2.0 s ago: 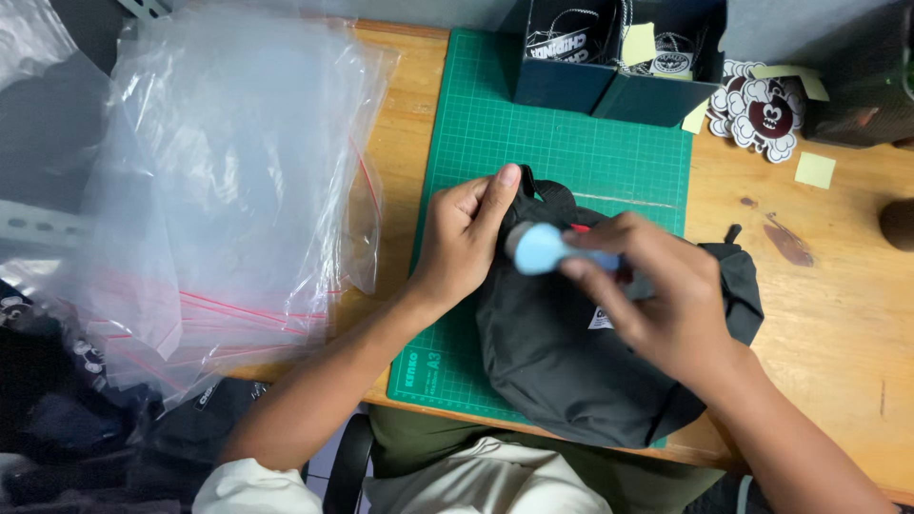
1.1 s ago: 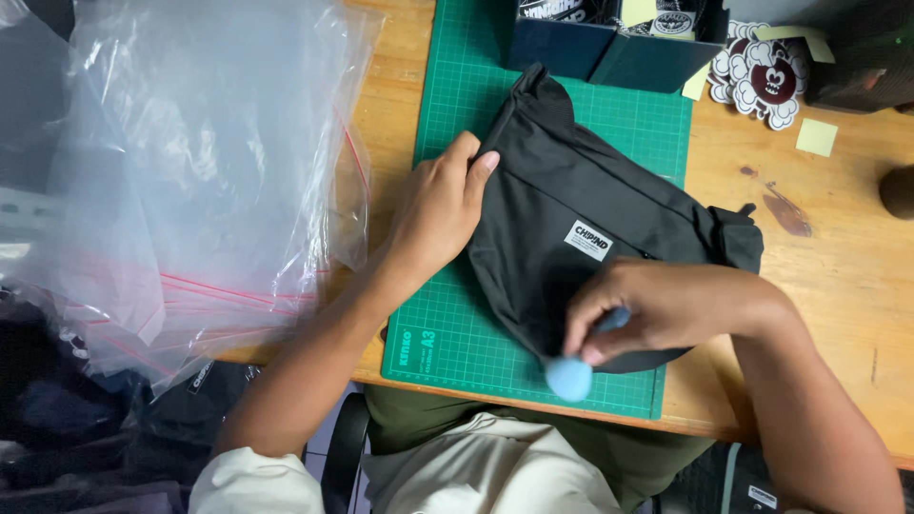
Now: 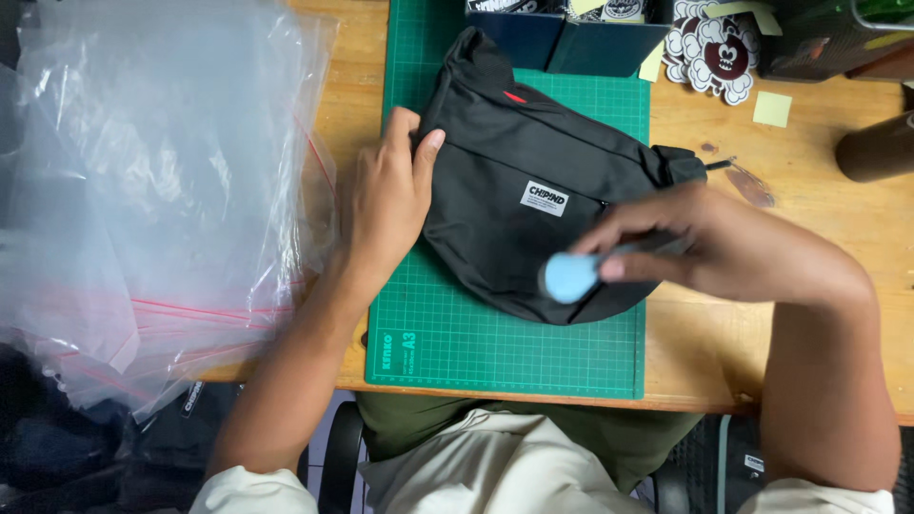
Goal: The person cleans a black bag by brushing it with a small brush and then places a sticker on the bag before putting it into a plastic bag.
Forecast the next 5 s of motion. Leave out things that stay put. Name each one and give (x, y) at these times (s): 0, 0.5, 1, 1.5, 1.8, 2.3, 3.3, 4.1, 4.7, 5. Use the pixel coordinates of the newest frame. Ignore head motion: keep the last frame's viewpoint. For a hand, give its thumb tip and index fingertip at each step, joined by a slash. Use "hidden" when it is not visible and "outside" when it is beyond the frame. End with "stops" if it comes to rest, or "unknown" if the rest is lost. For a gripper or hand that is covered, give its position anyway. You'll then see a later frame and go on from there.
black waist bag: (550, 197) (566, 214) (578, 262) (575, 260) (588, 248) (589, 251) (553, 257) (559, 249) (576, 237) (569, 241)
small light blue brush: (590, 270) (645, 144) (628, 164) (630, 159) (586, 179) (602, 168) (636, 195) (692, 148) (781, 113) (754, 133)
left hand: (439, 134)/(418, 136) (517, 230)/(524, 173) (511, 189)/(502, 181) (502, 202)/(504, 193) (524, 188)/(503, 190) (519, 187)/(499, 194) (486, 163)/(464, 166) (491, 163)/(473, 173) (558, 279)/(575, 245) (541, 284)/(559, 258)
right hand: (600, 272)/(581, 260) (660, 152)/(651, 133) (644, 168)/(632, 153) (651, 167)/(637, 149) (602, 189)/(588, 171) (616, 177)/(604, 161) (661, 204)/(638, 188) (705, 156)/(699, 153) (791, 125)/(786, 100) (754, 140)/(757, 123)

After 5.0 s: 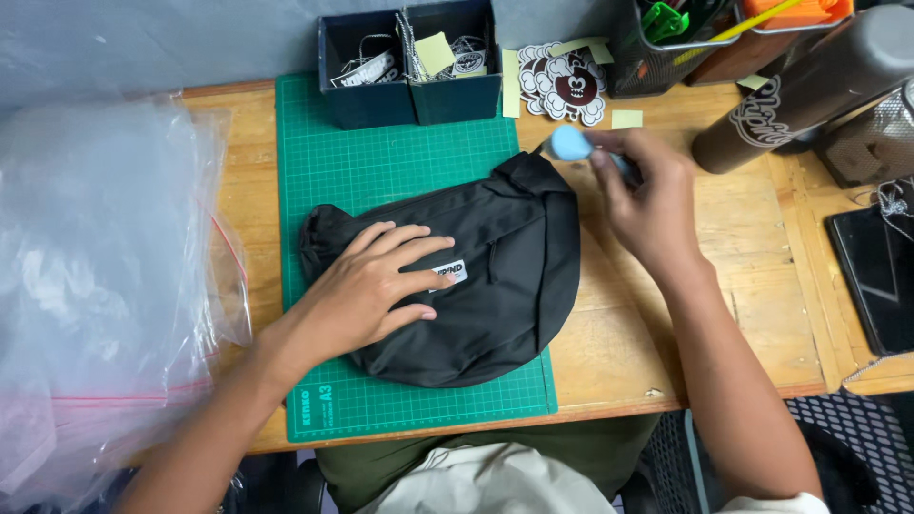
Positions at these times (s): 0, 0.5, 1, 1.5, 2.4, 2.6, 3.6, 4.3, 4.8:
small light blue brush: (587, 150) (586, 154) (552, 173) (558, 162) (536, 196) (521, 213) (541, 231) (534, 274) (443, 315)
left hand: (430, 315)/(444, 289) (421, 320)/(432, 300) (501, 193)/(507, 172) (514, 193)/(511, 164) (506, 178)/(520, 170) (501, 172)/(514, 167) (501, 161)/(515, 157) (500, 161)/(503, 174) (456, 255)/(465, 232)
right hand: (590, 156)/(586, 141) (595, 156)/(584, 152) (526, 208)/(563, 138) (553, 174)/(551, 141) (537, 198)/(533, 178) (519, 213)/(514, 204) (546, 234)/(543, 225) (539, 274)/(543, 276) (459, 324)/(453, 316)

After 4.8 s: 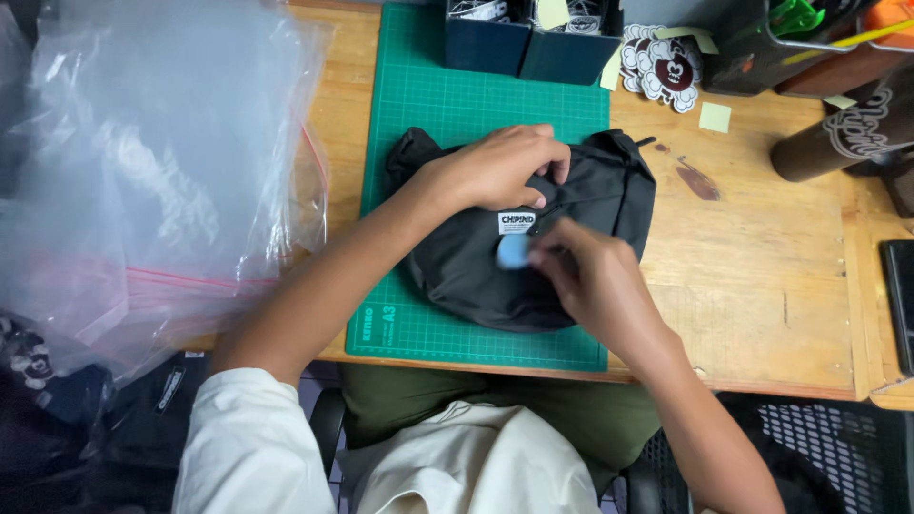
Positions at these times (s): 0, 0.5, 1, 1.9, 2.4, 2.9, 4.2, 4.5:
small light blue brush: (528, 253) (652, 240) (643, 232) (673, 208) (604, 279) (593, 275) (673, 183) (637, 228)
left hand: (537, 205)/(551, 184) (526, 211)/(549, 189) (590, 239)/(588, 229) (596, 223)/(589, 225) (601, 215)/(591, 224) (602, 214)/(591, 219) (596, 231)/(588, 230) (598, 254)/(592, 232)
right hand: (541, 265)/(539, 255) (660, 251)/(659, 242) (640, 243)/(655, 204) (671, 219)/(685, 204) (605, 286)/(604, 282) (593, 288)/(591, 276) (668, 199)/(665, 185) (639, 238)/(628, 223)

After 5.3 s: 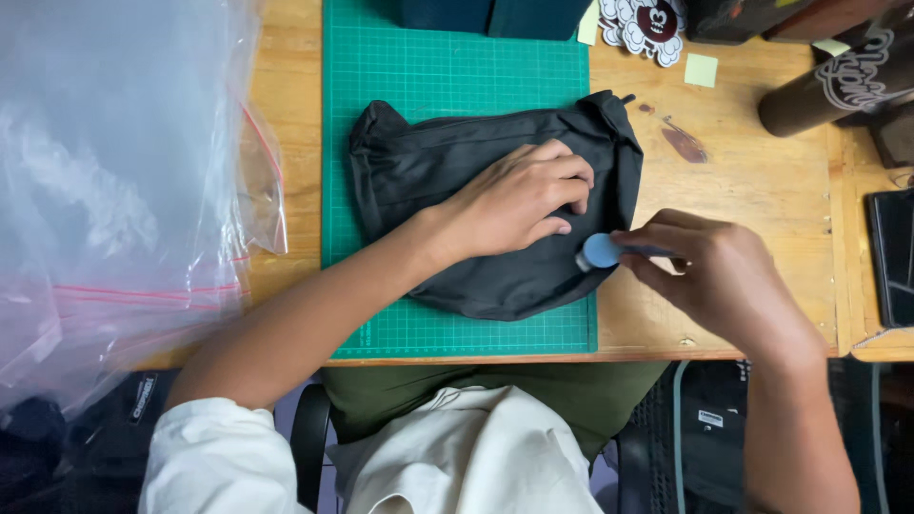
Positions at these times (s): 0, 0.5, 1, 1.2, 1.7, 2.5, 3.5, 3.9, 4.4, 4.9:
black waist bag: (500, 208) (507, 217) (511, 209) (500, 206) (507, 201) (514, 194) (500, 191) (497, 192) (501, 199) (494, 199)
small light blue brush: (617, 250) (533, 253) (412, 273) (522, 231) (679, 184) (707, 162) (595, 245) (620, 205) (519, 307) (602, 265)
left hand: (565, 233)/(572, 214) (486, 122)/(448, 134) (377, 134)/(361, 115) (366, 116)/(350, 107) (598, 300)/(625, 220) (612, 300)/(584, 256) (558, 227)/(571, 227) (549, 210)/(553, 223) (582, 237)/(567, 246) (578, 228)/(567, 241)
right hand: (624, 258)/(612, 241) (550, 262)/(528, 246) (418, 275)/(411, 276) (540, 240)/(518, 219) (689, 198)/(685, 174) (695, 170)/(701, 144) (595, 263)/(594, 241) (632, 215)/(623, 195) (534, 322)/(523, 306) (616, 285)/(615, 263)

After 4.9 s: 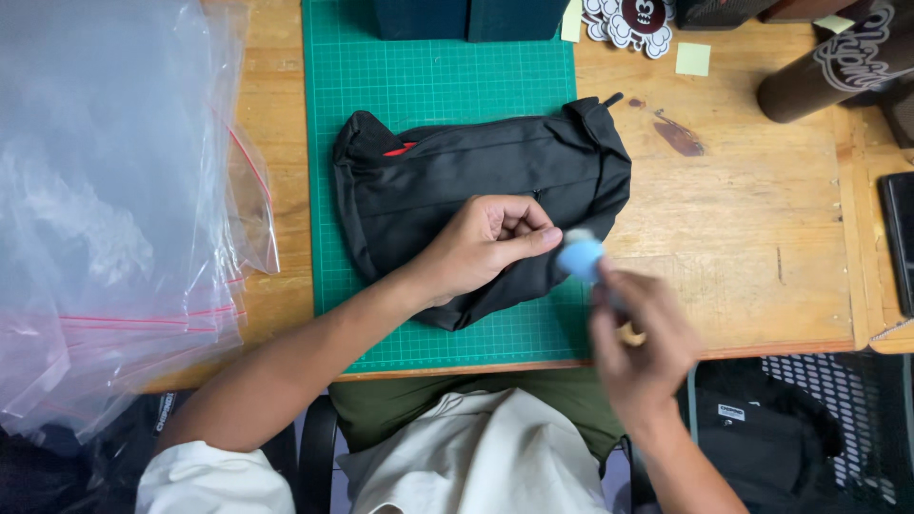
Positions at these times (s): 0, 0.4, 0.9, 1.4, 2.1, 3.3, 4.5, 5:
black waist bag: (478, 208) (478, 210) (486, 213) (492, 212) (513, 195) (560, 176) (412, 147) (480, 217)
small light blue brush: (590, 271) (632, 257) (546, 296) (624, 251) (525, 305) (518, 304) (494, 307) (658, 192)
left hand: (562, 235)/(551, 249) (562, 241)/(549, 255) (476, 317)/(463, 285) (479, 274)/(472, 277) (504, 248)/(504, 255) (473, 217)/(495, 197) (295, 184)/(338, 158) (509, 452)/(526, 435)
right hand: (605, 290)/(602, 269) (635, 268)/(651, 246) (553, 300)/(553, 290) (629, 267)/(645, 223) (527, 323)/(525, 299) (525, 324)/(527, 295) (491, 320)/(481, 282) (639, 211)/(641, 181)

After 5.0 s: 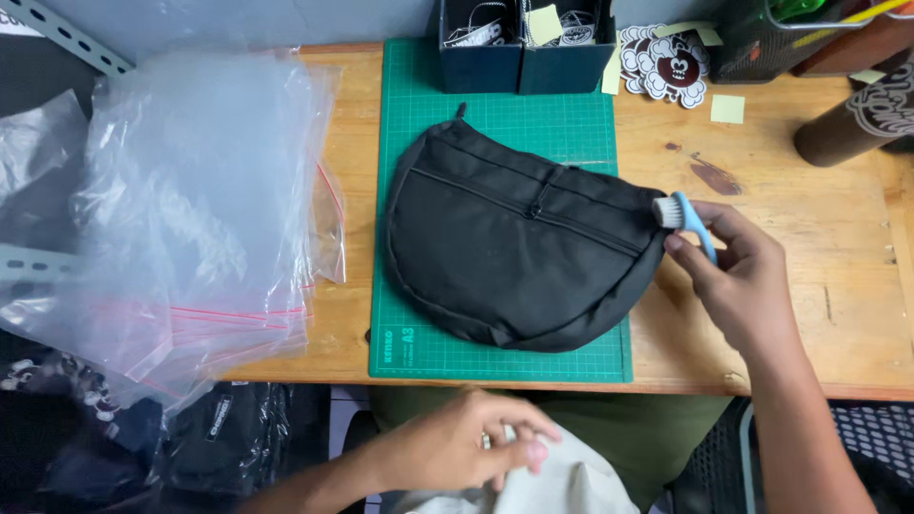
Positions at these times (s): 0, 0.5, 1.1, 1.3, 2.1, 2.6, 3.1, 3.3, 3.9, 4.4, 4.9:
black waist bag: (521, 240) (516, 234) (531, 246) (526, 244) (527, 233) (529, 233) (538, 225) (541, 222) stops
small light blue brush: (690, 220) (642, 158) (496, 217) (443, 213) (542, 178) (504, 201) (529, 186) (505, 196) (637, 124) (595, 133) (574, 171)
left hand: (541, 454)/(558, 443) (417, 157)/(424, 131) (421, 192)/(434, 188) (415, 205)/(421, 203) (456, 209)/(449, 198) (456, 196)/(452, 185) (462, 195)/(460, 189) (461, 200)/(461, 194) stops
right hand: (672, 238)/(673, 210) (641, 176)/(637, 150) (512, 229)/(495, 204) (458, 218)/(439, 205) (559, 190)/(546, 182) (515, 201)/(517, 200) (536, 187)/(548, 190) (516, 202)/(510, 196) (649, 140)/(647, 123) (598, 147)/(597, 133) (581, 187)/(581, 172)

